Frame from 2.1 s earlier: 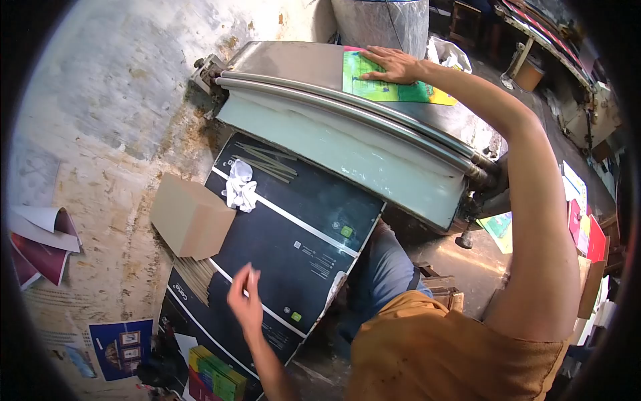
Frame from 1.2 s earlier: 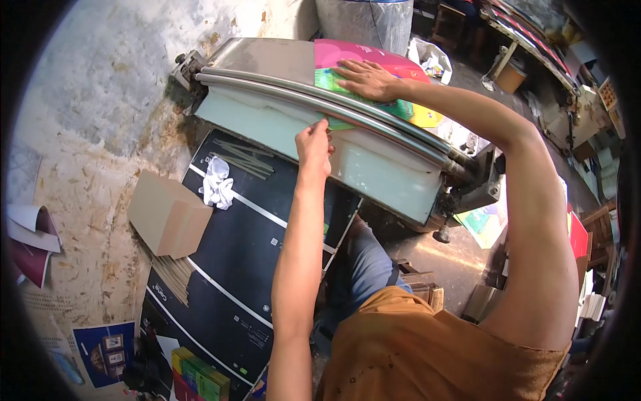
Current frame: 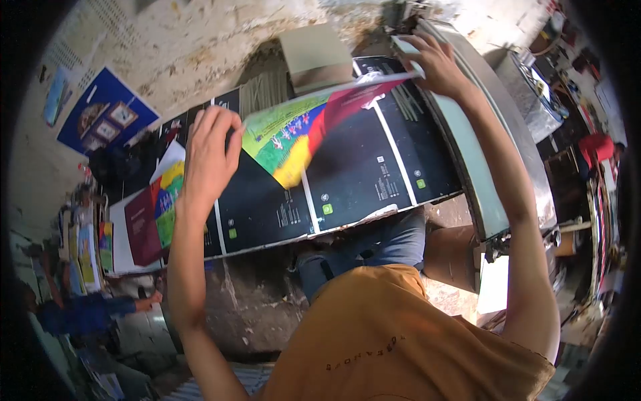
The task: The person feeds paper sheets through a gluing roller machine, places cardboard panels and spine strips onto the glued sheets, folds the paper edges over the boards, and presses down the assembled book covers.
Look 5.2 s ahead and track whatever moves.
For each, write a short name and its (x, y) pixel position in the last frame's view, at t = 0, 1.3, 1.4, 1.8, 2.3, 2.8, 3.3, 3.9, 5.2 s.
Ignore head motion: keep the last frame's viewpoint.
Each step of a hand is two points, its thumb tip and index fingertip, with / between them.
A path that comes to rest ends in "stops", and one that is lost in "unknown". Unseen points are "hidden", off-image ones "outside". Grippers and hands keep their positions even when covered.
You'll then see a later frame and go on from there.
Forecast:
colorful printed cover sheet with white back: (316, 122) (330, 169) stops
grey cardboard panel: (314, 47) (321, 39) (320, 55) (254, 133) (257, 137) (289, 168) (294, 176) stops
left hand: (240, 132)/(236, 125) (289, 48)/(289, 44) (280, 43)/(280, 38) (204, 136)/(175, 99) (219, 135)/(213, 123) (263, 177)/(260, 171) (270, 187)/(268, 180) stops
right hand: (421, 75)/(414, 67) (431, 176)/(435, 153) (418, 138)/(434, 103) (336, 130)/(330, 129) (311, 113)/(313, 113) (321, 173)/(326, 167) (323, 183)/(328, 174) stops

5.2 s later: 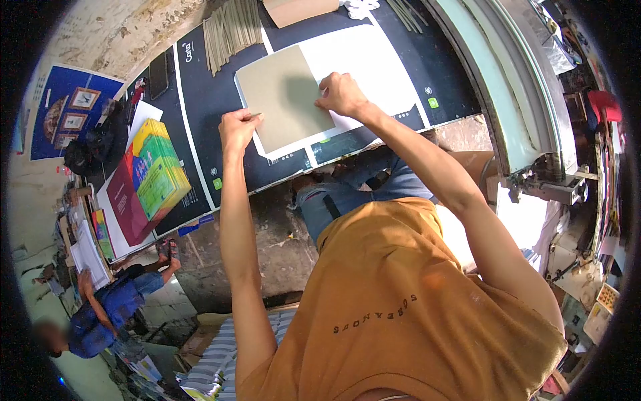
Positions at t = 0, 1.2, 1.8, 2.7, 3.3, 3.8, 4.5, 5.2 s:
left hand: (261, 117)/(255, 114) (261, 117)/(254, 113) (262, 118)/(255, 116) (264, 117)/(255, 115) (309, 86)/(285, 72) (308, 87)/(286, 74) (308, 86)/(286, 72) (209, 67)/(204, 71)

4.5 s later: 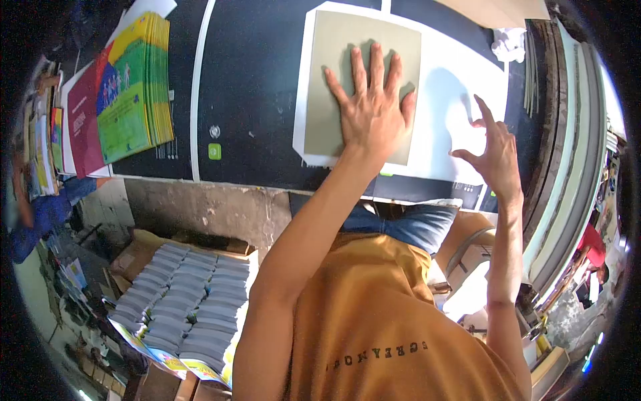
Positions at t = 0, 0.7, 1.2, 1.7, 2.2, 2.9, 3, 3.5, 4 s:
left hand: (410, 95)/(395, 57) outside outside (401, 37)/outside (401, 112)/(399, 71) (399, 113)/(397, 72) (396, 111)/(393, 71) outside outside
right hand: (456, 156)/(476, 96) (479, 187)/(511, 161) (490, 204)/(517, 186) (479, 204)/(501, 186) (456, 183)/(491, 140) (455, 181)/(494, 140) (455, 182)/(492, 142) (477, 212)/(510, 194) (506, 213)/(537, 191)

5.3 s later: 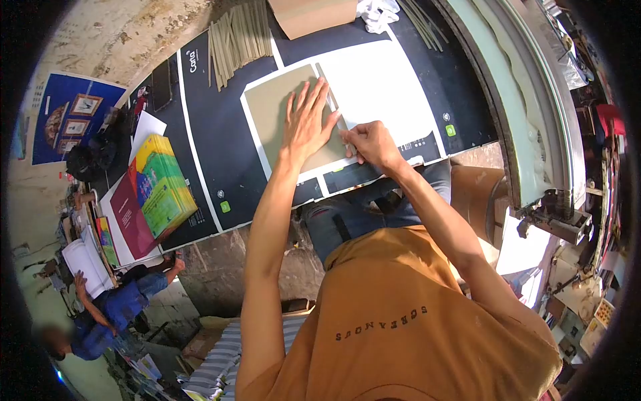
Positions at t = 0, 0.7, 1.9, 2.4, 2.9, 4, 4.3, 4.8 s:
grey cardboard panel: hidden hidden hidden hidden hidden outside outside (375, 88)
right hand: (344, 133)/(349, 148) (344, 136)/(348, 154) (358, 183)/(359, 169) (359, 183)/(358, 169) (359, 183)/(358, 167) (418, 188)/(422, 173) (470, 99)/(498, 69) (408, 79)/(418, 72)

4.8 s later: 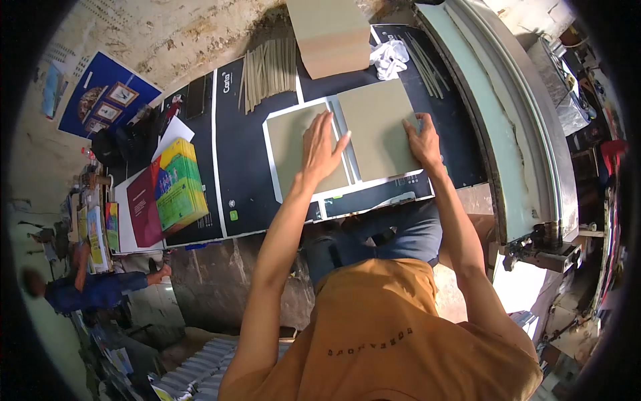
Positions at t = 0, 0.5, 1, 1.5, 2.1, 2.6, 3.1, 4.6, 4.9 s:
grey cardboard panel: (380, 129) (376, 134) (377, 136) (378, 137) (378, 142) stops
left hand: (346, 136)/(329, 112) (355, 153)/(345, 127) (354, 154)/(345, 128) (354, 154)/(346, 128) (354, 154)/(349, 126) (354, 153)/(349, 125) (354, 153)/(348, 124) (325, 119)/(313, 108) (320, 121)/(312, 105)
right hand: (406, 122)/(416, 117) (400, 125)/(412, 120) (398, 130)/(410, 125) (398, 129)/(412, 118) (359, 132)/(374, 111) (361, 133)/(374, 111) (360, 132)/(373, 111) (361, 116)/(353, 93) (335, 135)/(334, 115)

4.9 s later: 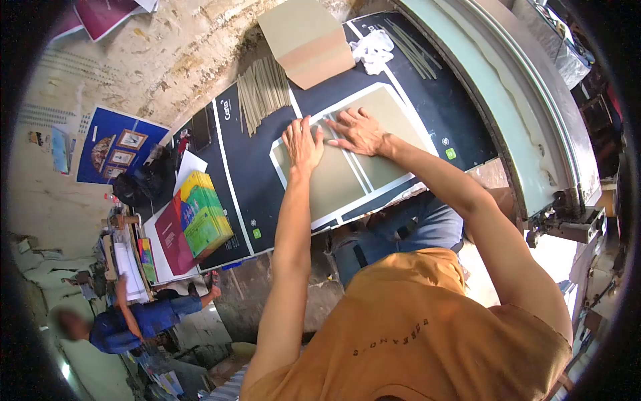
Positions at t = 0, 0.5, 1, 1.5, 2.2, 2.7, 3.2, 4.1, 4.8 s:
right hand: (335, 142)/(330, 122) (337, 139)/(331, 125) (335, 140)/(332, 122) (332, 126)/(327, 103) (377, 115)/(371, 97) (338, 131)/(338, 103) (326, 137)/(327, 112) (349, 123)/(358, 91) (357, 124)/(365, 98)

